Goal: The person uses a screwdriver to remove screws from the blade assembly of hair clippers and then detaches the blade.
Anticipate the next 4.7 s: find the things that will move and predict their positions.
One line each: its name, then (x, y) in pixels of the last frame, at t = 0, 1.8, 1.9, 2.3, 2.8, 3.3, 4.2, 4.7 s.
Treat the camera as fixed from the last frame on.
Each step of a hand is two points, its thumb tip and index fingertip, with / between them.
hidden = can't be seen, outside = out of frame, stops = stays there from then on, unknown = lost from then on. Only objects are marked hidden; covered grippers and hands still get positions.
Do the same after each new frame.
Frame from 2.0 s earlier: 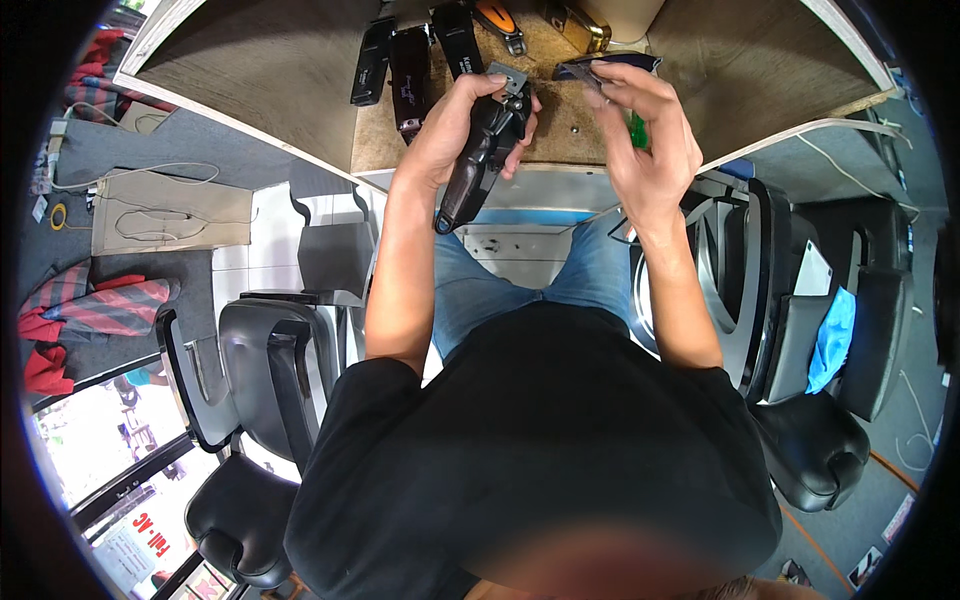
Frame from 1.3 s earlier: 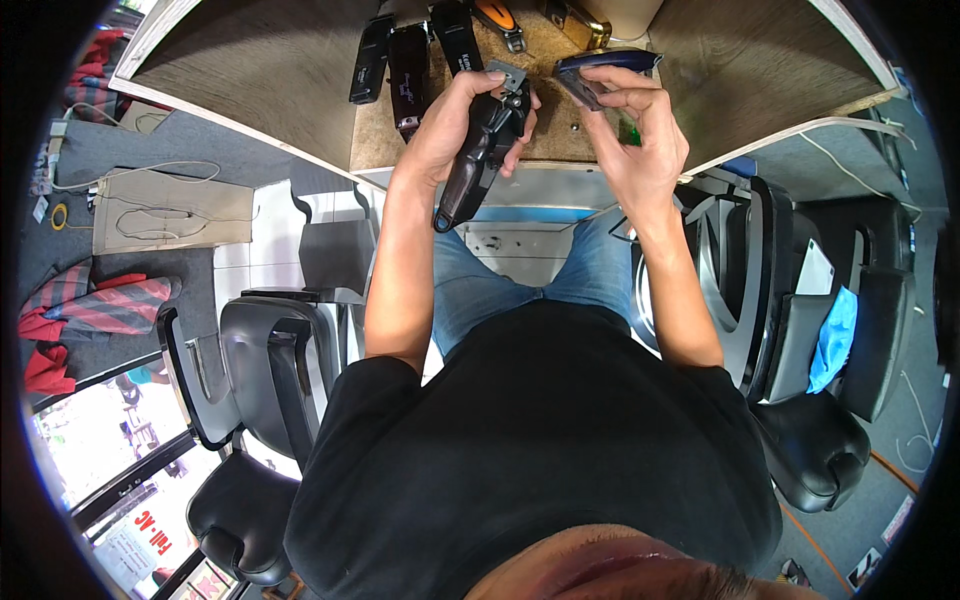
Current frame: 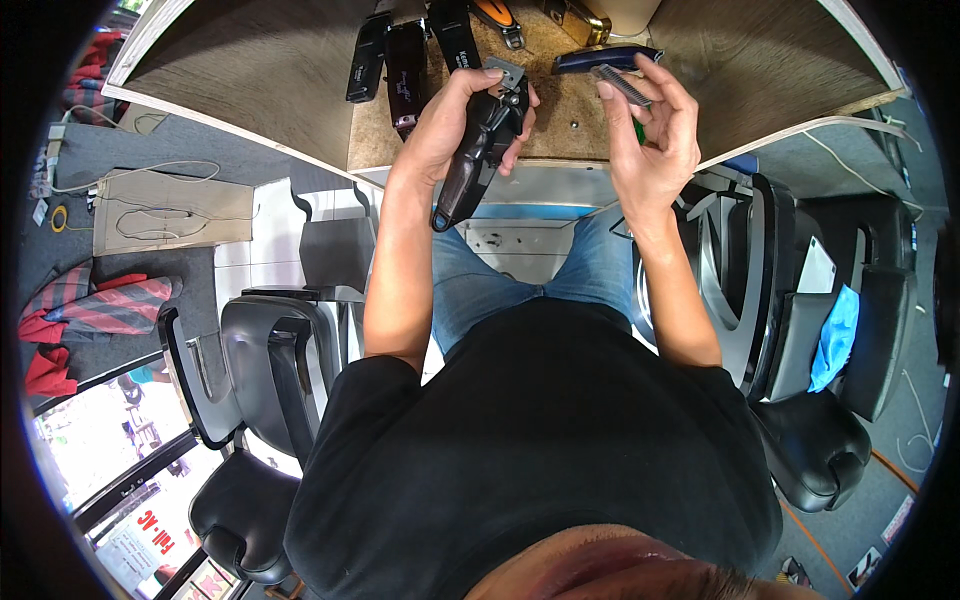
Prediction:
silver clipper blade: (622, 85) (593, 83) (595, 79) (580, 77) (582, 85) (588, 86) (582, 97) (584, 75)
right hand: (605, 91)/(636, 68) (582, 84)/(566, 77) (583, 81)/(568, 74) (582, 87)/(576, 62) (574, 93)/(567, 65) (576, 89)/(572, 72) (554, 100)/(563, 105) (592, 81)/(582, 83)

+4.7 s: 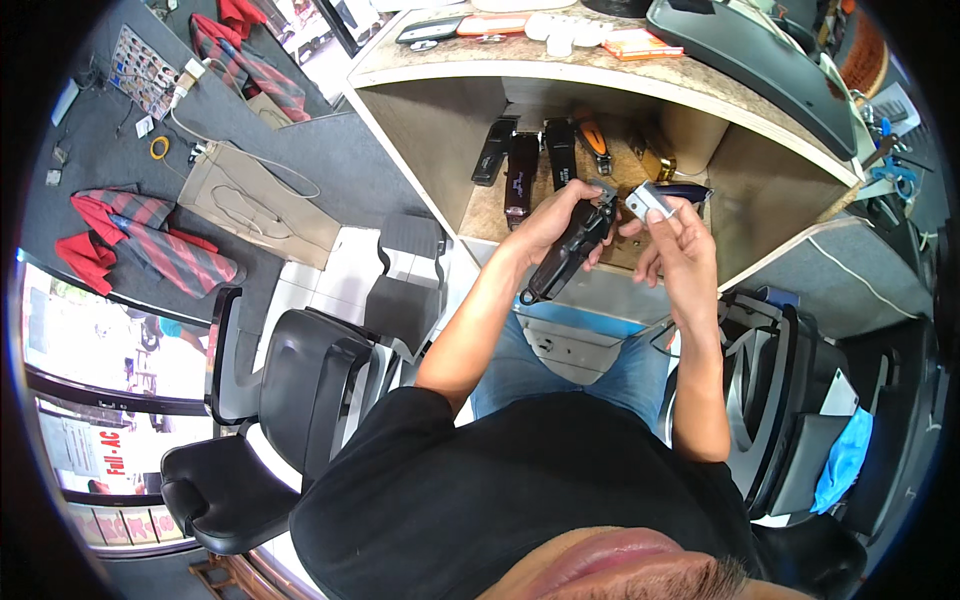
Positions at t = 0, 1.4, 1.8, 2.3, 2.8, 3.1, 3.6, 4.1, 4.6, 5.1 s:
black cordless hair clipper: (569, 249) (590, 256) (590, 259) (589, 258) (588, 257) (588, 257) (588, 256) (574, 236) (574, 241) (580, 229)
silver clipper blade: (650, 204) (622, 196) (619, 199) (616, 200) (614, 200) (613, 201) (610, 201) (599, 169) (595, 179) (598, 164)
left hand: (591, 186)/(612, 223) (591, 167)/(620, 219) (606, 175)/(619, 211) (606, 177)/(618, 208) (609, 178)/(617, 208) (612, 178)/(613, 214) (614, 182)/(612, 216) (583, 158)/(609, 196) (584, 164)/(611, 202) (599, 148)/(601, 174)
right hand: (655, 210)/(647, 210) (634, 197)/(636, 212) (623, 198)/(626, 211) (630, 194)/(629, 210) (625, 196)/(630, 214) (625, 198)/(629, 215) (642, 196)/(637, 219) (656, 239)/(654, 227) (638, 252)/(643, 245) (651, 239)/(662, 240)

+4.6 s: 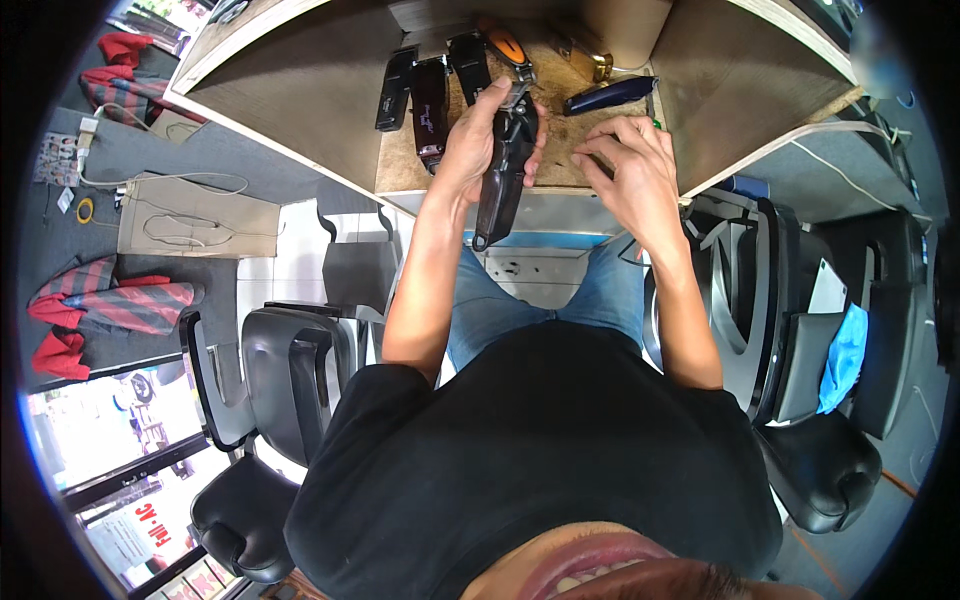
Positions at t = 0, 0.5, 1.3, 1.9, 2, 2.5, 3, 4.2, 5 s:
black cordless hair clipper: (506, 165) (508, 152) (516, 187) (520, 195) (521, 194) (520, 194) (512, 187) (502, 188) (502, 192)
silver clipper blade: (516, 91) (513, 74) (552, 114) (550, 117) (550, 116) (548, 118) (536, 112) stops
green-handled screwdriver: (657, 122) (657, 122) (657, 122) (657, 122) (657, 122) (657, 122) hidden (648, 144) (668, 189)
small metal screw: (574, 156) (586, 143) (590, 141) (567, 135) (565, 133) (566, 133) hidden hidden hidden
left hand: (499, 77)/(540, 113) (510, 56)/(521, 85) (562, 105)/(538, 115) (560, 110)/(535, 117) (561, 109)/(535, 120) (559, 112)/(530, 121) (549, 98)/(528, 108) (543, 96)/(510, 97) (548, 104)/(516, 117)
right hand: (584, 163)/(587, 154) (596, 147)/(609, 145) (594, 154)/(598, 138) (570, 146)/(569, 135) (567, 146)/(567, 141) (569, 142)/(567, 142) (627, 155)/(630, 127) (650, 185)/(652, 159) (695, 226)/(698, 199)

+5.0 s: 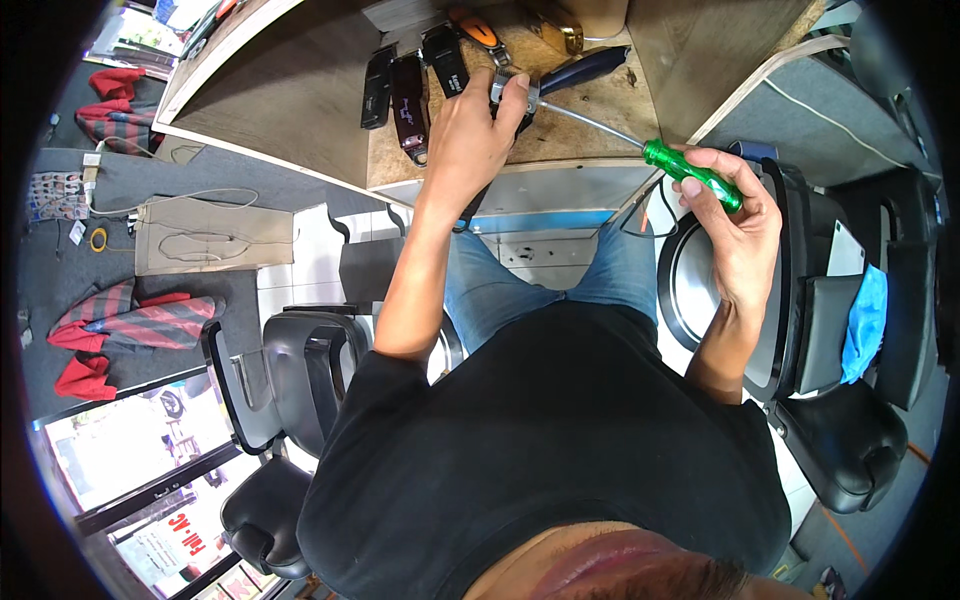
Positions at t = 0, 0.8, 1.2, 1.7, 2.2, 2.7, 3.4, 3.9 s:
silver clipper blade: (516, 91) (526, 94) (531, 97) (526, 100) stops
green-handled screwdriver: (654, 151) (652, 153) (639, 136) (623, 119) (617, 122) (610, 108) (627, 100) (625, 104)
left hand: (523, 81)/(497, 99) (539, 88)/(506, 100) (544, 93)/(508, 99) (535, 93)/(508, 101) (537, 92)/(511, 104) (535, 91)/(510, 110) (541, 91)/(521, 102) (539, 93)/(516, 111)
right hand: (686, 187)/(686, 159) (685, 184)/(683, 159) (681, 171)/(679, 145) (655, 127)/(683, 98) (670, 169)/(694, 124) (640, 128)/(688, 73) (667, 104)/(720, 67) (651, 99)/(695, 66)

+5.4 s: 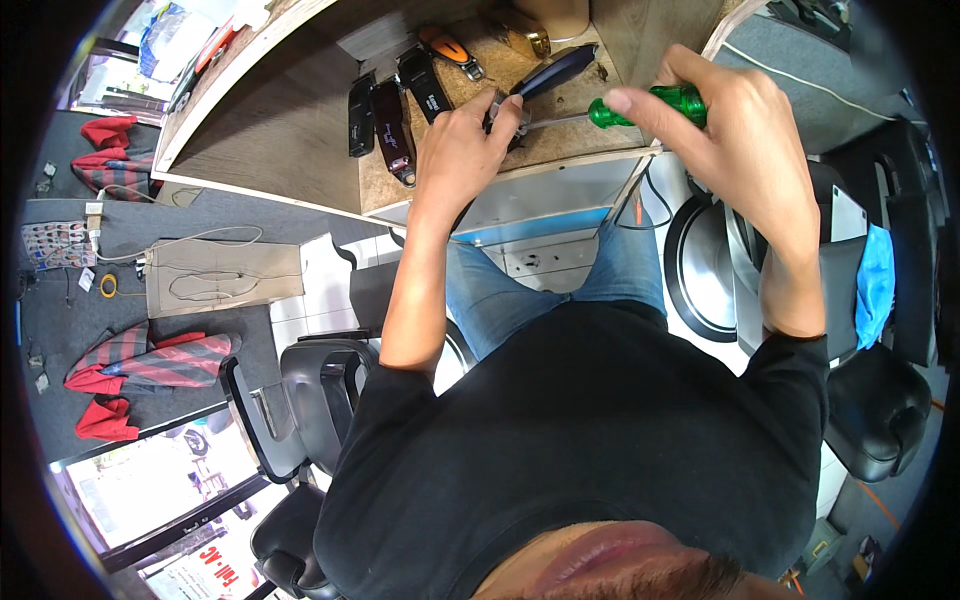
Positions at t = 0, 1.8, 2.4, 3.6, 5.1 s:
black cordless hair clipper: (480, 186) (458, 169) (472, 161) (481, 165) (482, 169)
silver clipper blade: (509, 115) (456, 104) (469, 91) (477, 99) (482, 95)
green-handled screwdriver: (602, 112) (567, 100) (573, 95) (571, 95) (485, 72)
left hand: (520, 101)/(497, 121) (430, 99)/(486, 115) (440, 91)/(477, 75) (477, 114)/(476, 78) (483, 110)/(488, 100)
right hand: (633, 101)/(678, 86) (576, 109)/(573, 91) (576, 105)/(575, 87) (575, 106)/(571, 85) (477, 98)/(492, 87)

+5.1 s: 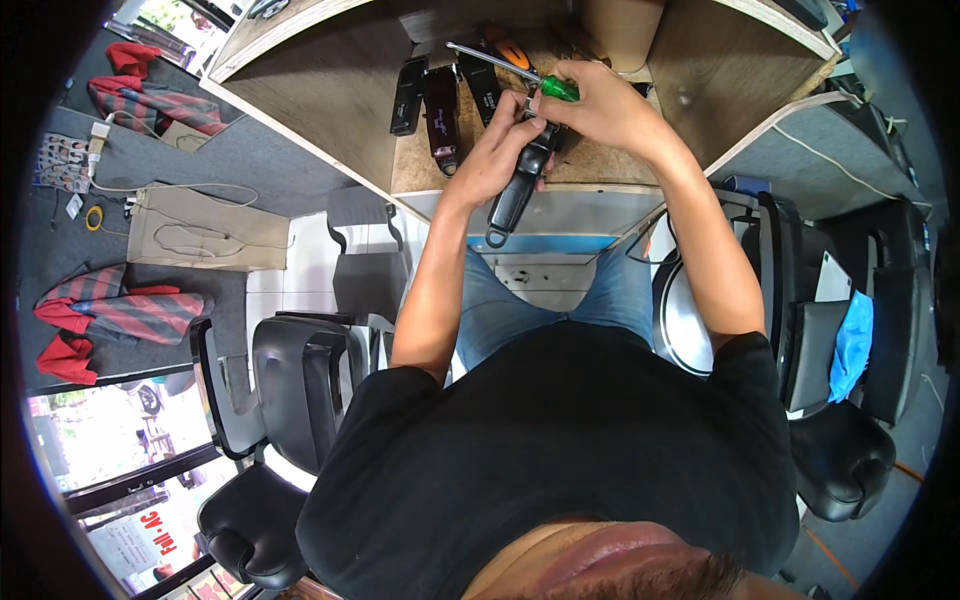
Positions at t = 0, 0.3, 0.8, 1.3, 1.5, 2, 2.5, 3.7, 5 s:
silver clipper blade: (540, 106) (542, 107) (546, 108) (551, 112) (552, 112) (555, 115) (556, 116) (563, 131) (559, 130)
green-handled screwdriver: (549, 85) (556, 83) (619, 104) (656, 126) (651, 127) (648, 128) (651, 129) (598, 119) (607, 117)
left hand: (539, 121)/(542, 112) (534, 117)/(542, 115) (533, 116)/(541, 115) (534, 121)/(543, 118) (535, 122)/(543, 117) (541, 123)/(545, 114) (547, 128)/(546, 114) (559, 150)/(555, 129) (554, 148)/(552, 126)
right hand: (538, 108)/(551, 101) (537, 105)/(544, 102) (633, 122)/(623, 91) (678, 141)/(669, 109) (674, 142)/(663, 113) (671, 144)/(661, 115) (676, 148)/(666, 122) (646, 128)/(637, 88) (636, 125)/(674, 80)

